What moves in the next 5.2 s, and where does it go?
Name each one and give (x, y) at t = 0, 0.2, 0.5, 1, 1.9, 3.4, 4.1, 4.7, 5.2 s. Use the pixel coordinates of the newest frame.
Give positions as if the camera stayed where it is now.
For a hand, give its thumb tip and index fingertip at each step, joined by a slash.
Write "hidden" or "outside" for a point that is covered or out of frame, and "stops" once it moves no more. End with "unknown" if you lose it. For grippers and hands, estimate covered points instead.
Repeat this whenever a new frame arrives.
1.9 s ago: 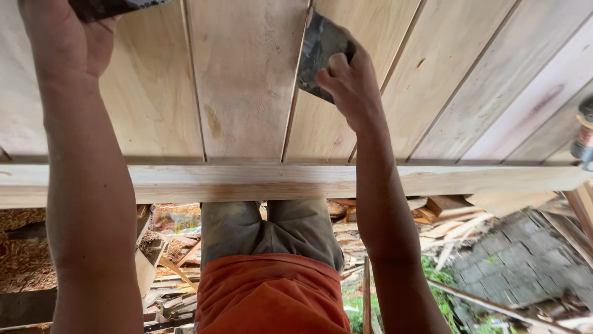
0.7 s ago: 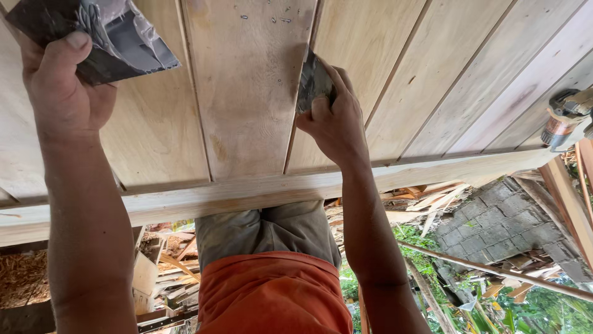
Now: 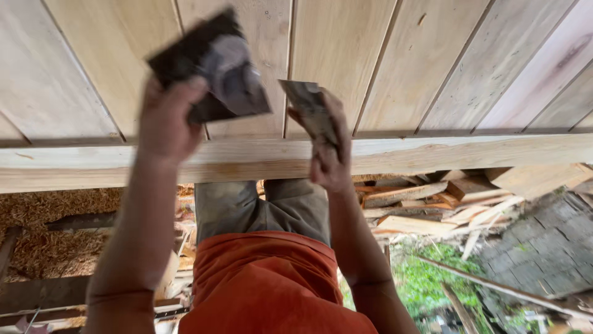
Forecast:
dark metal putty scraper: (211, 71) (265, 119) (336, 131) (383, 182) (360, 169) (417, 174) (438, 182) (449, 186) (428, 180)
dark metal putty scraper: (310, 109) (310, 142) (375, 151) (383, 173) (384, 172) (459, 207) (440, 195) (453, 196) (443, 195)
left hand: (197, 83)/(193, 53) (263, 129)/(268, 113) (319, 151)/(325, 126) (365, 189)/(385, 174) (351, 176)/(364, 162) (421, 171)/(411, 171) (438, 182)/(445, 173) (440, 198)/(447, 199) (419, 201)/(427, 198)
right hand: (312, 147)/(325, 107) (312, 163)/(315, 127) (373, 182)/(371, 158) (397, 197)/(398, 181) (397, 193)/(398, 178) (455, 226)/(462, 214) (446, 214)/(447, 195) (459, 213)/(464, 190) (453, 210)/(453, 188)

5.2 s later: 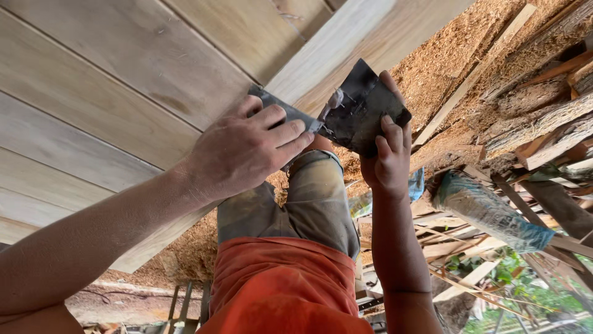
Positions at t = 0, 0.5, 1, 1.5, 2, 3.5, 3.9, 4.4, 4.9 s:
dark metal putty scraper: (283, 111) outside outside outside outside (209, 34) (208, 21) (212, 26) (180, 28)
dark metal putty scraper: (363, 109) (391, 102) (390, 99) (397, 104) (398, 98) (379, 98) (376, 97) (378, 98) (372, 99)
left hand: (287, 149)/(305, 137) (270, 29)/(274, 20) (259, 44)/(265, 21) (248, 50)/(247, 41) (257, 38)/(264, 17) (227, 72)/(240, 60) (230, 60)/(237, 46) (225, 74)/(210, 77) (197, 73)/(208, 62)
right hand: (388, 124)/(388, 82) (413, 124)/(420, 83) (415, 131)/(417, 114) (421, 132)/(426, 119) (415, 134)/(414, 131) (403, 133)/(400, 130) (396, 133)/(394, 131) (404, 132)/(404, 128) (393, 128)/(394, 118)

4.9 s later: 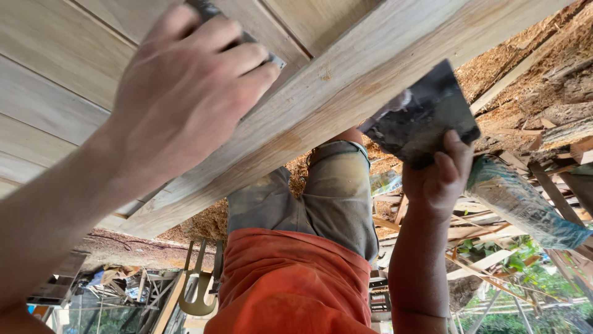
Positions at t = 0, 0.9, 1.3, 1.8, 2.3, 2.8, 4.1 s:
dark metal putty scraper: (232, 32) (225, 71) (224, 70) (217, 5) (240, 11) (235, 10) outside
dark metal putty scraper: (422, 116) (343, 72) (345, 73) (383, 70) (381, 71) (381, 75) (382, 81)
left hand: (245, 84)/(257, 72) (247, 120)/(265, 103) (247, 125)/(265, 108) (220, 37)/(226, 26) (222, 27)/(220, 19) (219, 25)/(206, 6) (206, 27)/(200, 27)
right hand: (439, 151)/(443, 142) (330, 122)/(361, 107) (349, 118)/(361, 112) (381, 103)/(398, 108) (375, 105)/(397, 111) (376, 109)/(396, 113) (377, 112)/(398, 116)

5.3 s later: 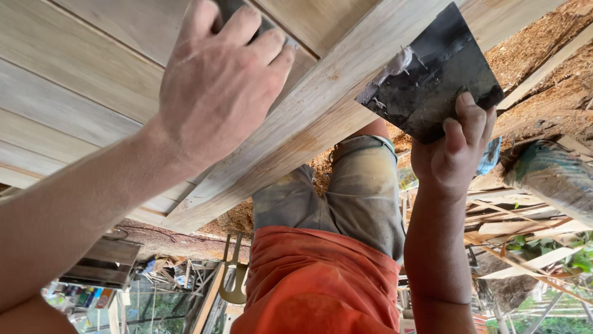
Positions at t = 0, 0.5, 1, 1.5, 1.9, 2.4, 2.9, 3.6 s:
dark metal putty scraper: (246, 20) (230, 15) (252, 11) (250, 15) (227, 31) (217, 156) (191, 183) (187, 183)
dark metal putty scraper: (431, 75) (432, 75) (432, 76) (432, 74) (434, 73) (445, 72) (406, 31) (385, 3)
left hand: (269, 64)/(277, 50) (258, 55)/(269, 42) (271, 49)/(286, 32) (275, 56)/(288, 39) (246, 66)/(261, 51) (220, 165)/(228, 148) (196, 190)/(200, 177) (188, 182)/(194, 171)
right hand: (424, 112)/(449, 121) (423, 112)/(449, 121) (427, 108)/(450, 122) (423, 103)/(450, 116) (429, 106)/(451, 116) (479, 118)/(481, 107) (453, 83)/(457, 61) (435, 35)/(434, 5)

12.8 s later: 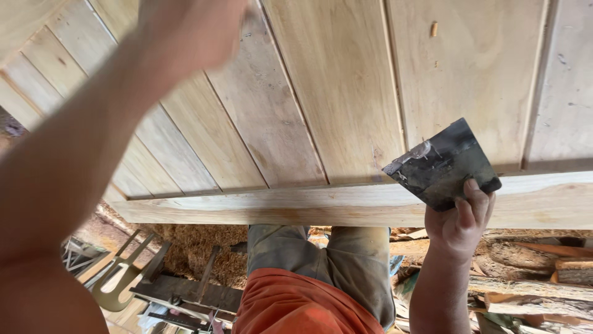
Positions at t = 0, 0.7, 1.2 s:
dark metal putty scraper: (443, 165) (430, 161) (403, 150)
left hand: (218, 42)/(211, 45) (301, 215)/(315, 191) (299, 200)/(309, 186)
right hand: (451, 194)/(456, 196) (452, 187)/(457, 165) (426, 178)/(430, 151)

